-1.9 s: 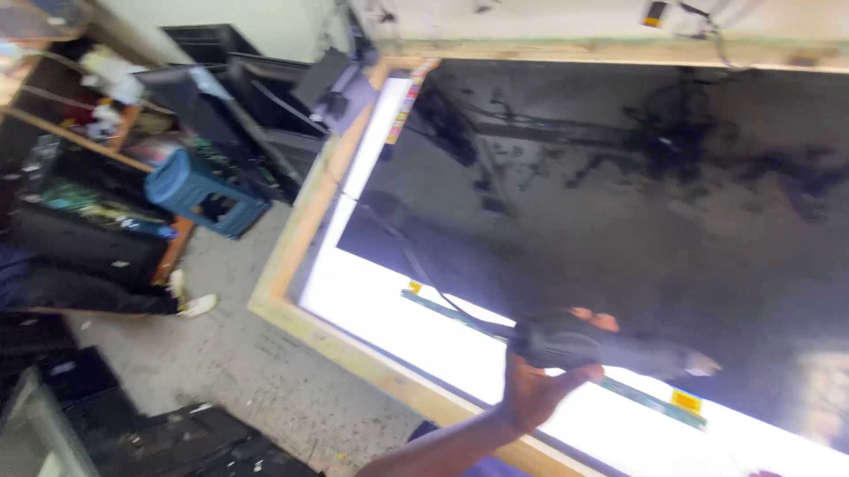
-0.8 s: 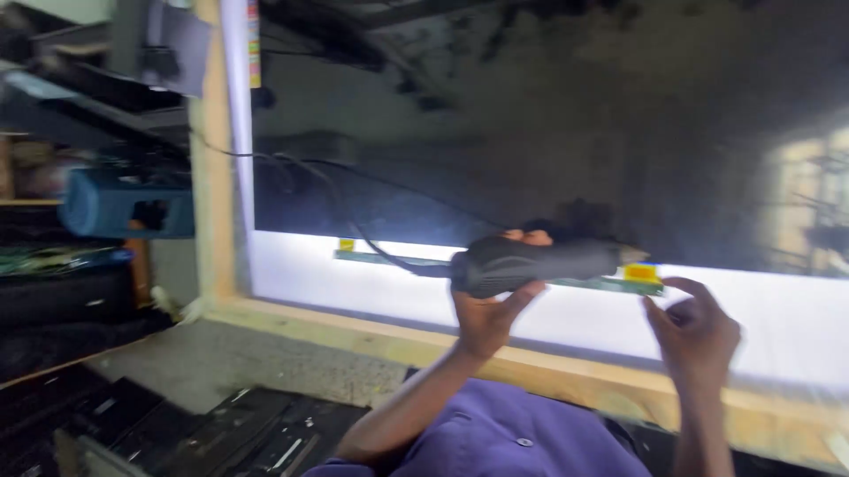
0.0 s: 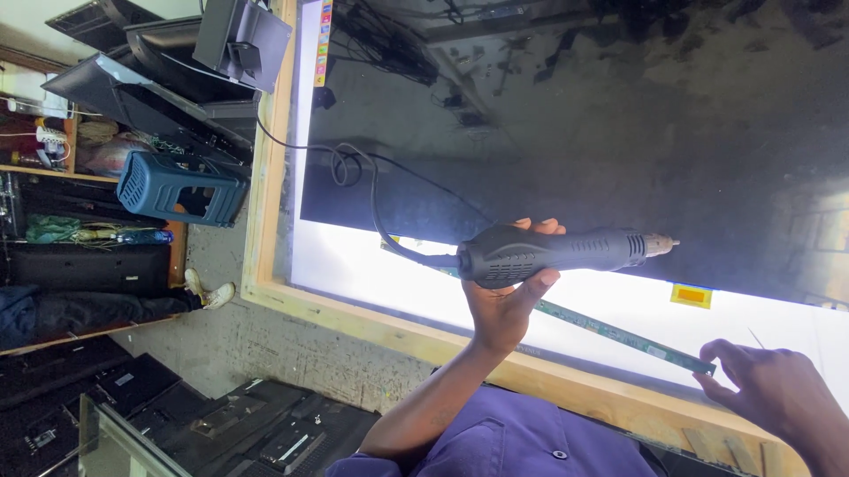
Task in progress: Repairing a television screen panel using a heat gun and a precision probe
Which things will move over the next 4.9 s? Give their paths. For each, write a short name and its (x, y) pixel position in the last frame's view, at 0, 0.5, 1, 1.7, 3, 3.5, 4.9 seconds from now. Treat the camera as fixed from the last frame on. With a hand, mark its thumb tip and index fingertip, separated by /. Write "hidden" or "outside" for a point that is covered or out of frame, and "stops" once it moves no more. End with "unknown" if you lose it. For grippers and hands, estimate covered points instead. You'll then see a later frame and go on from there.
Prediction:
black heat gun: (560, 252) (568, 261) (588, 270) (629, 273) (630, 269) (628, 269) (617, 268)
left hand: (552, 272)/(524, 226) (570, 279)/(548, 230) (590, 289)/(570, 239) (630, 293)/(619, 247) (633, 290)/(622, 242) (631, 289)/(619, 242) (620, 288)/(612, 244)
right hand: (700, 383)/(712, 361) (714, 380)/(717, 351) (711, 323)/(702, 309) (710, 307)/(697, 311) stops

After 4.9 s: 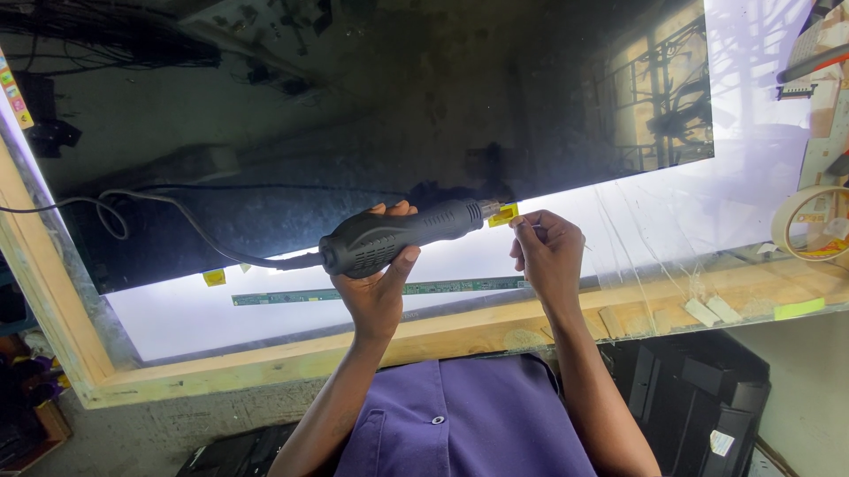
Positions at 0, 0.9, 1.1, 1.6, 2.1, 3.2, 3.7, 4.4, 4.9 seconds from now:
black heat gun: (405, 233) (398, 237) (397, 237) (393, 239) (390, 241) (385, 245) (375, 256) (359, 206) (423, 189)
yellow flex cable tab: (503, 215) (504, 215) (503, 215) (503, 214) (502, 214) (503, 213) (503, 214) (644, 215) (644, 215)
left hand: (417, 251)/(388, 211) (412, 253)/(381, 215) (411, 253)/(379, 216) (407, 254)/(375, 218) (405, 256)/(372, 219) (399, 260)/(366, 224) (390, 270)/(352, 232) (327, 234)/(333, 179) (429, 200)/(410, 160)
right hand: (518, 218)/(510, 226) (519, 217)/(509, 226) (519, 218)/(509, 227) (518, 218)/(508, 228) (517, 219)/(507, 227) (516, 218)/(507, 228) (520, 220)/(508, 232) (663, 227)/(638, 252) (571, 244)/(572, 240)

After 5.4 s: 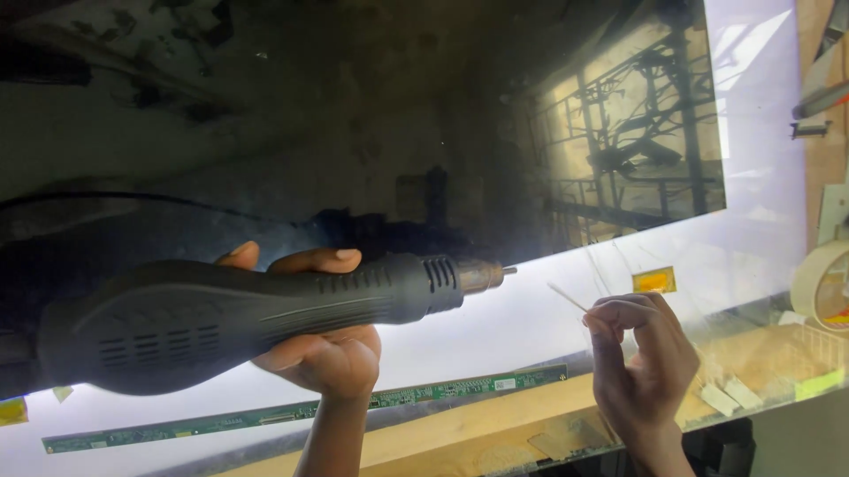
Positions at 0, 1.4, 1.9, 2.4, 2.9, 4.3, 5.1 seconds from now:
black heat gun: (272, 311) (260, 312) (264, 313) (266, 311) (267, 311) (258, 311) (250, 307)
thin metal probe: (569, 298) (509, 277) (507, 275) (507, 274) (505, 275) (497, 279) (491, 278)
left hand: (286, 352)/(247, 254) (307, 345)/(264, 258) (315, 341)/(265, 257) (317, 345)/(269, 257) (318, 344)/(270, 255) (315, 338)/(263, 255) (306, 334)/(258, 254)
right hand: (593, 307)/(590, 317) (532, 289)/(519, 278) (530, 286)/(517, 276) (534, 283)/(513, 276) (535, 281)/(510, 274) (530, 284)/(504, 277) (523, 284)/(499, 276)

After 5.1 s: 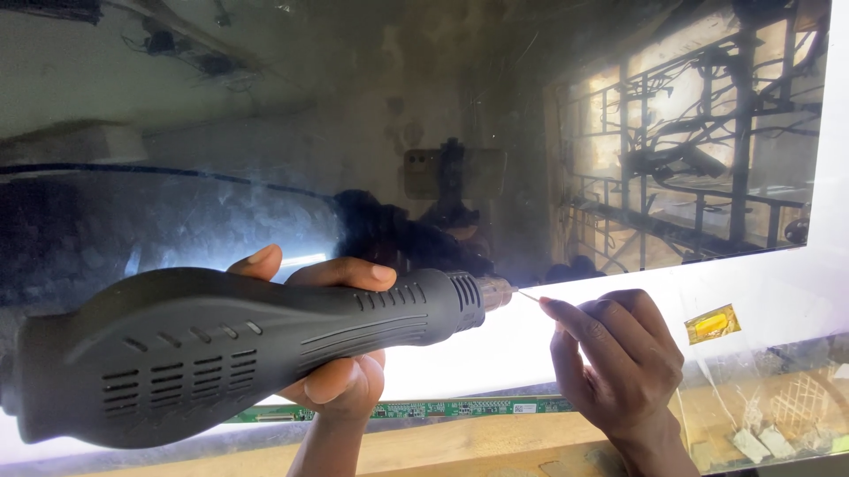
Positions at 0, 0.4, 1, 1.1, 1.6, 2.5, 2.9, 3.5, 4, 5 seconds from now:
black heat gun: (265, 331) (262, 335) (258, 336) (254, 334) (248, 336) (246, 337) (247, 339) (242, 336) (234, 339) (234, 342)
thin metal probe: (532, 297) (532, 297) (532, 298) (532, 298) (525, 298) (531, 299) (528, 299) (515, 296) stops
left hand: (333, 375)/(278, 260) (321, 397)/(274, 259) (326, 382)/(268, 260) (326, 381)/(267, 257) (316, 392)/(263, 260) (318, 388)/(259, 261) (320, 385)/(257, 261) (319, 381)/(256, 259) (314, 373)/(248, 260) (310, 388)/(250, 258)
right hand: (573, 312)/(548, 301) (572, 312)/(545, 301) (567, 315)/(542, 304) (568, 316)/(544, 303) (567, 315)/(539, 303) (566, 317)/(543, 304) (563, 317)/(538, 302) (552, 316)/(533, 302) (548, 316)/(529, 301) (544, 314)/(521, 301)

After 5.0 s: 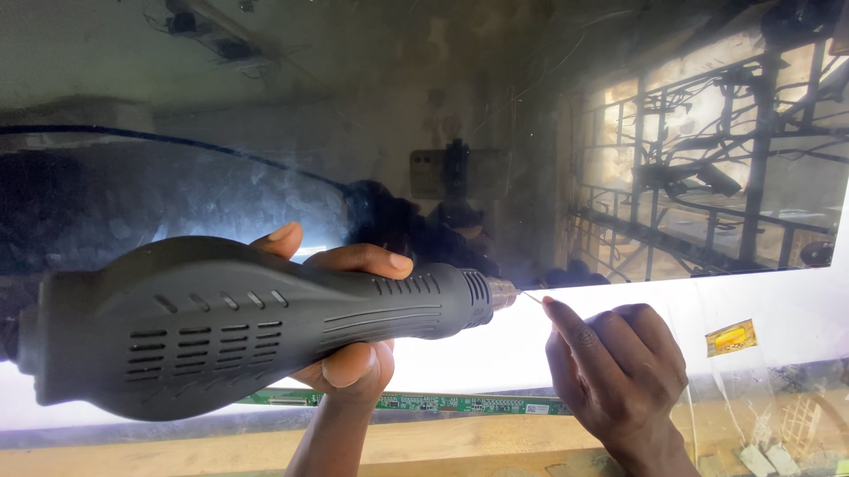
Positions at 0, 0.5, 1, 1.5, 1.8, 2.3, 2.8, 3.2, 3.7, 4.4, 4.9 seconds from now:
black heat gun: (279, 317) (270, 319) (268, 318) (264, 319) (261, 319) (255, 320) (239, 319) stops
thin metal probe: (536, 298) (530, 299) (527, 298) (528, 297) (536, 298) (528, 297) (516, 299) (517, 299) (517, 298) (507, 299) (504, 298)
left hand: (354, 368)/(294, 236) (345, 373)/(284, 241) (345, 371)/(285, 237) (336, 381)/(283, 239) (344, 375)/(278, 238) (334, 376)/(273, 237) (323, 373)/(258, 239) (327, 363)/(262, 237) (313, 383)/(262, 244) (311, 387)/(258, 245) (311, 391)/(260, 248)
right hand: (570, 316)/(549, 300) (567, 315)/(541, 299) (563, 315)/(540, 300) (564, 315)/(541, 301) (567, 313)/(542, 300) (561, 311)/(534, 301) (551, 311)/(524, 299) stops

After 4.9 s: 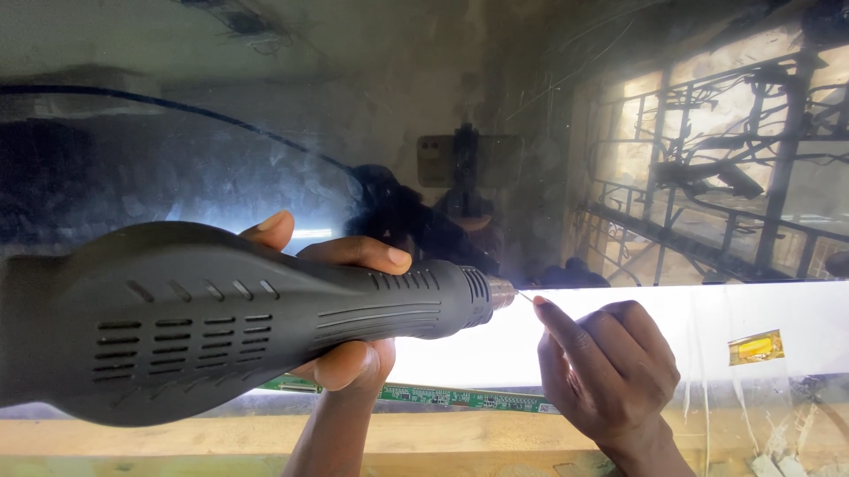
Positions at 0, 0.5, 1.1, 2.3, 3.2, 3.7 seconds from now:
black heat gun: (261, 313) (257, 314) (249, 316) (251, 319) (247, 319) (246, 325)
thin metal probe: (528, 297) (525, 298) (528, 300) (532, 301) (541, 300) (548, 301)
left hand: (337, 389)/(284, 236) (331, 385)/(279, 232) (325, 386)/(275, 234) (351, 231)/(324, 179) (335, 350)/(286, 217) (334, 391)/(283, 240)

